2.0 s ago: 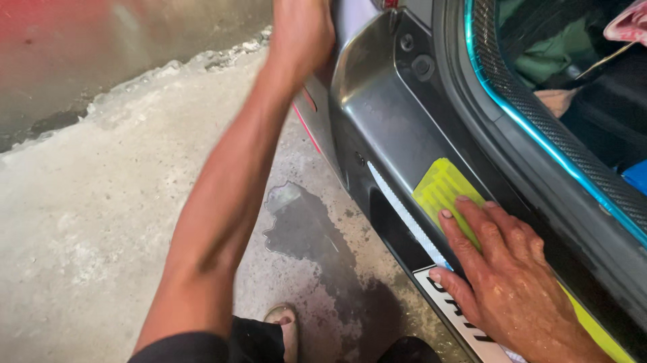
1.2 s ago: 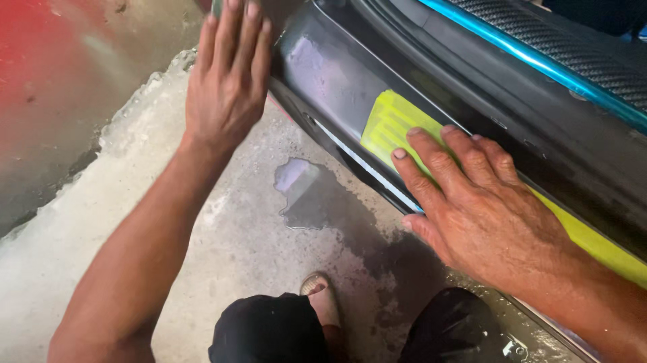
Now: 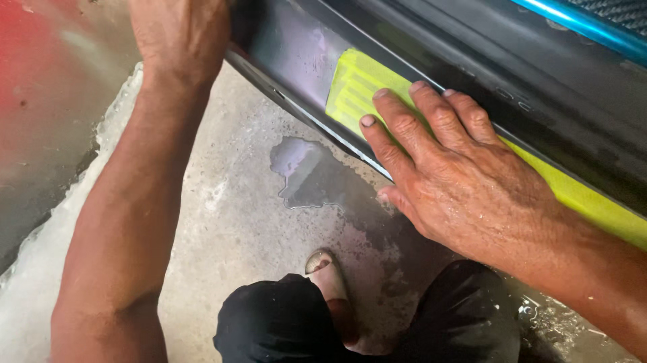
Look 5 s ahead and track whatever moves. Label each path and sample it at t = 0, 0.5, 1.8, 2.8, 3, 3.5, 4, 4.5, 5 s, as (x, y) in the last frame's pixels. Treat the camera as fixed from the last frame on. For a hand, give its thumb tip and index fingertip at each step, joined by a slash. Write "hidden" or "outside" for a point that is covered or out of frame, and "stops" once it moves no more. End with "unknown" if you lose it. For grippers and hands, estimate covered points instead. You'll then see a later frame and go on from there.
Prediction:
dark gray sandpaper with yellow backing: hidden hidden (259, 26) (217, 75) (238, 101) hidden hidden hidden (340, 114)
left hand: (203, 0)/outside (271, 40)/(296, 11) (269, 64)/(287, 20) (220, 78)/(214, 60) (250, 95)/(249, 86) (307, 81)/(297, 75) (322, 76)/(312, 67) (359, 128)/(343, 116) (354, 122)/(348, 98)
right hand: (383, 193)/(378, 122) (387, 190)/(379, 120) (388, 186)/(384, 112) (415, 176)/(408, 105) (450, 164)/(453, 94) (547, 158)/(550, 176) (582, 158)/(582, 176) (581, 161)/(577, 183) (541, 150)/(540, 166)

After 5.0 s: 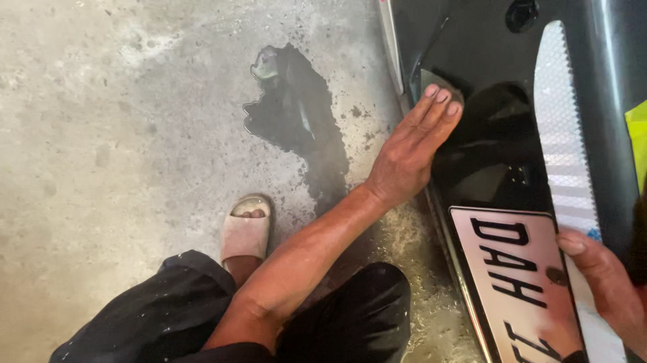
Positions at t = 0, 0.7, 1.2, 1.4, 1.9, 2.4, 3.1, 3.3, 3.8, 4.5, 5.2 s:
dark gray sandpaper with yellow backing: (439, 90) (440, 46) (441, 8) outside outside outside outside outside outside outside outside
left hand: (438, 108)/(474, 84) (466, 112)/(497, 71) (425, 49)/outside (439, 39)/outside (440, 20)/outside outside outside outside outside outside outside
right hand: (556, 240)/(525, 243) (564, 245)/(534, 257) (565, 231)/(571, 203) (559, 232)/(577, 203) (567, 232)/(646, 162) (563, 234)/(646, 168) (546, 224)/(629, 167) (545, 229)/(621, 167) (540, 230)/(612, 165) (537, 229)/(603, 163) (519, 227)/(587, 153)

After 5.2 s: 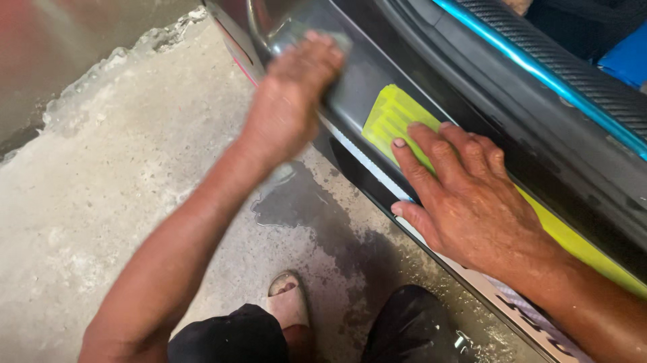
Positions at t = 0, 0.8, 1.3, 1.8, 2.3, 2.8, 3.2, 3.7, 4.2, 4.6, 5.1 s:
dark gray sandpaper with yellow backing: (321, 48) hidden hidden (544, 329) outside outside outside outside outside outside outside
left hand: (301, 93)/(339, 66) (307, 109)/(324, 66) (492, 303)/(509, 262) outside/(565, 318) outside outside outside outside outside outside outside
right hand: (397, 213)/(403, 147) (389, 192)/(384, 176) unknown

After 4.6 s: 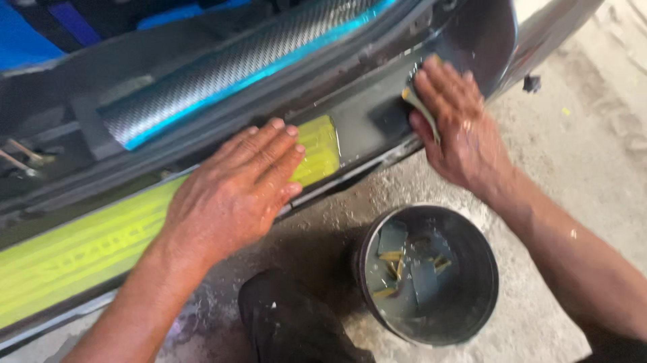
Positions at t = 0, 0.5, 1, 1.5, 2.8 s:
dark gray sandpaper with yellow backing: (426, 101) (457, 97) (470, 67) (399, 124) (352, 211)
left hand: (298, 189)/(296, 150) (306, 194)/(297, 152) (304, 196)/(295, 155) (300, 189)/(296, 155) (294, 207)/(307, 167)
right hand: (418, 121)/(421, 80) (454, 105)/(446, 54) (471, 90)/(477, 43) (386, 135)/(399, 70) (353, 208)/(357, 192)

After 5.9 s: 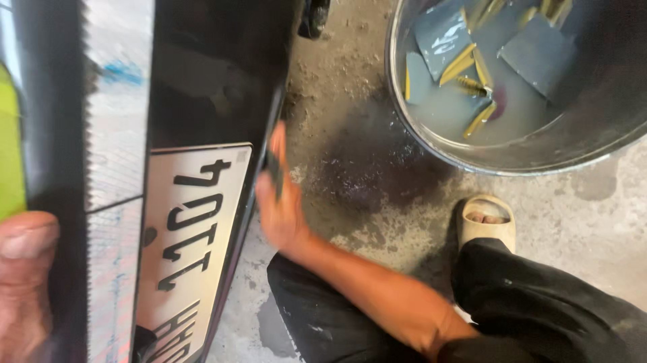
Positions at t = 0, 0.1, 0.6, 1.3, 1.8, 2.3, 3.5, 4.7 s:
dark gray sandpaper with yellow backing: (273, 173) (272, 178) (233, 118) (232, 88) (284, 26) outside outside hidden
right hand: (273, 138)/(290, 96) (265, 140)/(286, 95) (250, 164)/(241, 110) (235, 106)/(218, 35) (290, 73)/outside outside outside unknown

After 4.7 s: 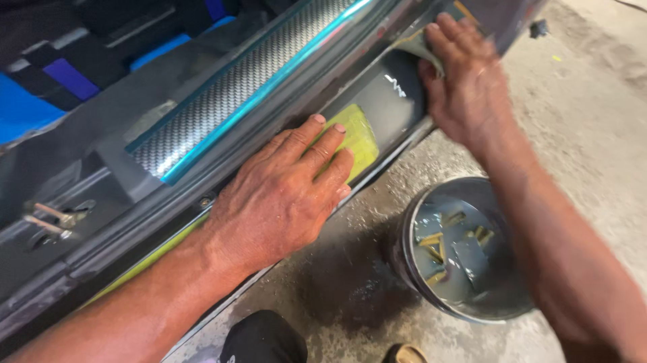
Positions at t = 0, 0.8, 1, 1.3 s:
dark gray sandpaper with yellow backing: (437, 42) (491, 42) (529, 32) outside
right hand: (424, 70)/(425, 28) (496, 58)/(490, 13) (525, 52)/(534, 10) outside

